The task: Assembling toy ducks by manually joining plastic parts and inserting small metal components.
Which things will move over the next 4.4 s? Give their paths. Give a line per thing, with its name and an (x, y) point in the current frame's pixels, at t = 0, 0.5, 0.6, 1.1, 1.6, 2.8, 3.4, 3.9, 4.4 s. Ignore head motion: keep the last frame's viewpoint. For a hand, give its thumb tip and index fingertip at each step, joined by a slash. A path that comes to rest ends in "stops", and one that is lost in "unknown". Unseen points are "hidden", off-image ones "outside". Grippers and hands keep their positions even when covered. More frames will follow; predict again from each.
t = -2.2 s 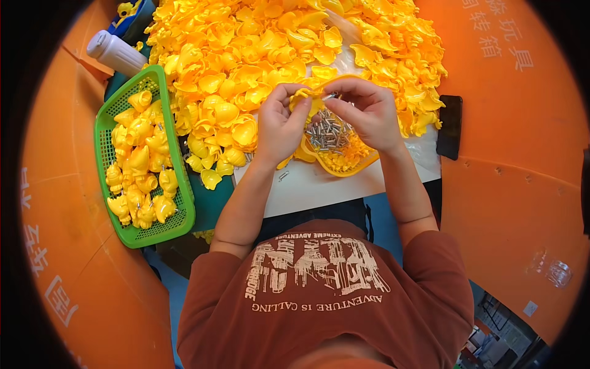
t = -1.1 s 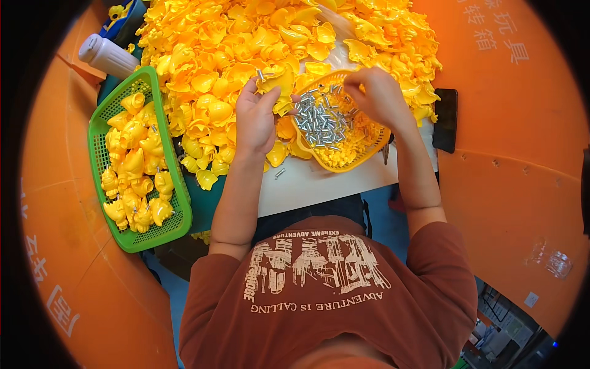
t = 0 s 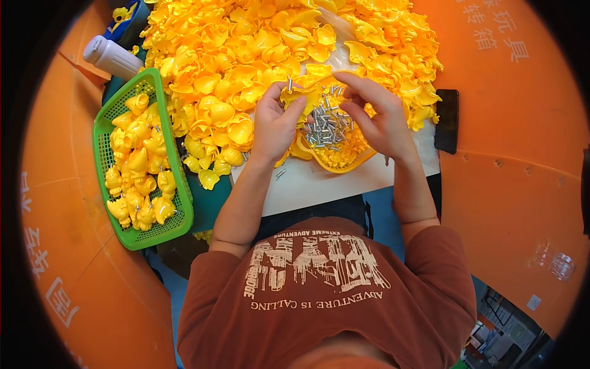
yellow duck body half shell: (305, 95) (300, 91) (299, 91) (297, 91) (295, 94) (218, 87) (222, 87) (217, 88) (240, 83)
small metal pin: (290, 86) (291, 84) (292, 85) (290, 85) (293, 83) (197, 84) (207, 87) (197, 88) (221, 85)
left hand: (305, 96)/(302, 88) (305, 96)/(304, 86) (306, 96)/(304, 86) (308, 96)/(306, 86) (307, 97)/(304, 86) (215, 79)/(208, 74) (227, 80)/(220, 76) (217, 81)/(211, 77) (261, 80)/(237, 74)
right hand: (345, 107)/(340, 98) (310, 94)/(310, 85) (311, 94)/(310, 85) (308, 92)/(307, 84) (312, 90)/(308, 79) (261, 82)/(263, 76) unknown

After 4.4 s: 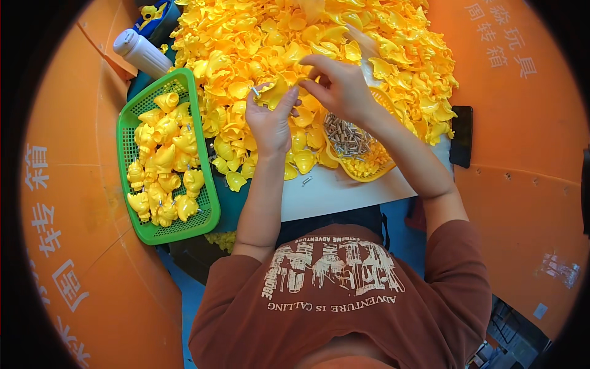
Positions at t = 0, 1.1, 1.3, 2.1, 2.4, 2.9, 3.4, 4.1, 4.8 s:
yellow duck body half shell: (274, 92) (293, 93) (299, 92) (305, 94) (308, 93) (307, 91) (304, 91) (299, 89) (310, 99)
small metal pin: (255, 92) (276, 91) (281, 89) (296, 91) (298, 91) (296, 90) (293, 91) (288, 86) (292, 86)
small yellow curved duck piece: hidden (326, 100) (333, 90) (303, 105) (302, 107) (300, 105) (298, 104) (295, 101) (303, 103)
left hand: (294, 91)/(271, 84) (309, 99)/(293, 83) (311, 94)/(296, 80) (264, 94)/(304, 83) (266, 94)/(306, 82) (264, 97)/(302, 82) (275, 94)/(299, 78) (273, 95)/(294, 78) (284, 93)/(301, 79)
right hand: (304, 88)/(305, 80) (334, 96)/(329, 85) (332, 100)/(330, 88) (311, 117)/(308, 100) (309, 120)/(308, 101) (310, 118)/(308, 100) (309, 115)/(307, 97) (304, 109)/(301, 94) (309, 84)/(305, 69)

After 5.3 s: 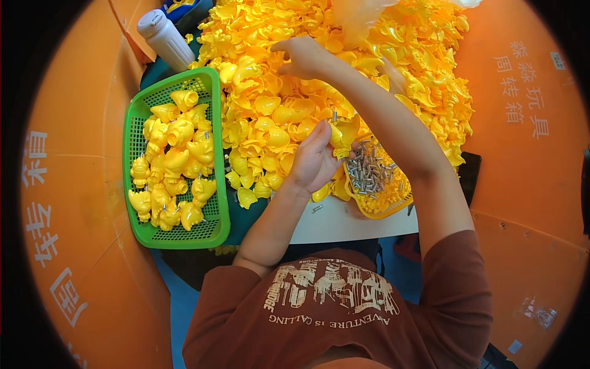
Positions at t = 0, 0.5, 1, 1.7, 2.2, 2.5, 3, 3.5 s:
yellow duck body half shell: (346, 134) (328, 134) (331, 138) (331, 139) (331, 141) (324, 140) (333, 145) (335, 145)
small metal pin: (335, 116) (316, 110) (318, 114) (322, 114) (323, 115) (319, 121) (323, 126) (325, 128)
small yellow curved duck piece: (336, 137) (319, 129) (322, 132) hidden hidden hidden hidden hidden
left hand: (324, 123)/(342, 116) (306, 117)/(330, 108) (310, 123)/(324, 109) (312, 126)/(328, 110) (313, 127)/(328, 112) (328, 136)/(326, 115) (331, 145)/(332, 117) (341, 150)/(336, 120)
right hand: (280, 68)/(275, 51) (355, 114)/(342, 99) (348, 147)/(348, 122) (341, 149)/(346, 126) (340, 150)/(345, 128) (338, 155)/(341, 132) (356, 119)/(343, 106) (356, 118)/(346, 112)

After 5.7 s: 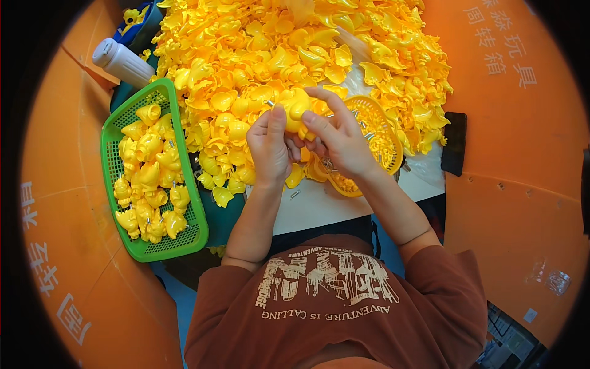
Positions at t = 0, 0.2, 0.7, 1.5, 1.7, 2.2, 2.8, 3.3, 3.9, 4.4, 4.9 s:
yellow duck body half shell: hidden hidden (369, 73) (309, 98) (311, 110) (317, 112) (321, 115) (325, 127) (325, 145) (327, 139) (317, 117)
small metal pin: hidden hidden hidden hidden hidden hidden hidden hidden hidden (329, 115) (306, 97)
left hand: (272, 106)/(292, 117) (271, 108)/(291, 115) (129, 190)/(132, 141) (303, 98)/(298, 83) (301, 105)/(295, 97) (310, 108)/(304, 100) (313, 110)/(308, 101) (316, 119)/(316, 109) (322, 130)/(326, 125) (325, 120)/(327, 121) (304, 104)/(306, 104)
right hand: (304, 118)/(305, 99) (306, 124)/(311, 93) (375, 75)/(375, 65) (357, 109)/(356, 101) (375, 124)/(375, 116) (359, 121)/(360, 115) (353, 120)/(354, 117) (338, 119)/(337, 115) (343, 129)/(339, 126) (340, 116)/(334, 111) (369, 124)/(370, 117)

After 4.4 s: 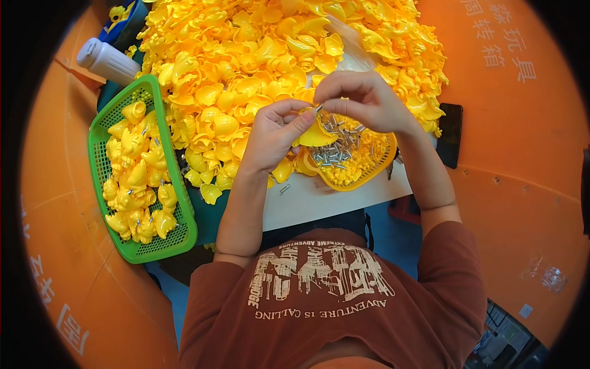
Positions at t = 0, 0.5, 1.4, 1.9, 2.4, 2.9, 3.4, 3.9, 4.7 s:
yellow duck body half shell: (316, 132) (306, 110) (303, 108) (303, 108) (284, 101) (202, 99) (216, 97) (246, 90) (247, 90)
small metal pin: (318, 108) (295, 89) (291, 91) (292, 90) (272, 85) (180, 100) (192, 95) (229, 85) (224, 83)
left hand: (314, 112)/(316, 113) (292, 96)/(295, 96) (289, 97)/(300, 89) (291, 98)/(301, 90) (273, 93)/(277, 84) (181, 105)/(187, 96) (192, 97)/(201, 86) (260, 87)/(240, 78) (233, 87)/(235, 78)
right hand: (330, 109)/(324, 103) (361, 116)/(362, 108) (320, 103)/(319, 92) (316, 104)/(315, 99) (291, 93)/(284, 71) (261, 81)/(259, 78) (275, 107)/(275, 107) (286, 120)/(293, 112) (284, 84)/(286, 85)

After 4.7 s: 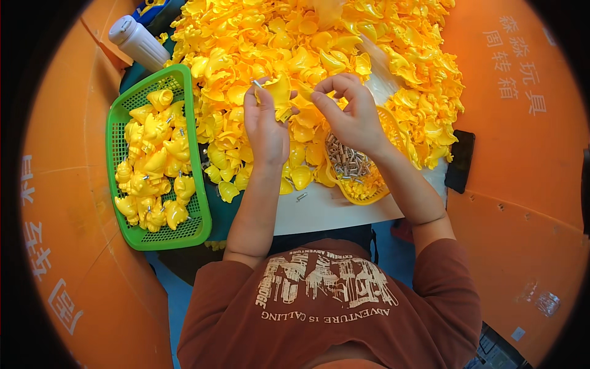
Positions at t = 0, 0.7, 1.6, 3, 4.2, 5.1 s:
yellow duck body half shell: (278, 95) (297, 95) (309, 107) (278, 97) (309, 121) (305, 119)
small metal pin: (257, 85) (282, 84) (290, 90) (257, 89) (306, 92) (299, 90)
small yellow curved duck piece: (307, 93) (289, 103) (298, 111) (268, 107) hidden hidden
yellow duck body matching half: hidden hidden hidden (302, 65) (316, 118) (310, 115)
left hand: (267, 90)/(268, 81) (244, 101)/(285, 78) (284, 99)/(300, 83) (250, 92)/(267, 86) (286, 104)/(307, 92) (280, 105)/(303, 88)
right hand: (316, 95)/(317, 96) (301, 103)/(299, 104) (302, 83)/(300, 64) (312, 63)/(310, 55) (318, 146)/(318, 104) (314, 142)/(312, 102)

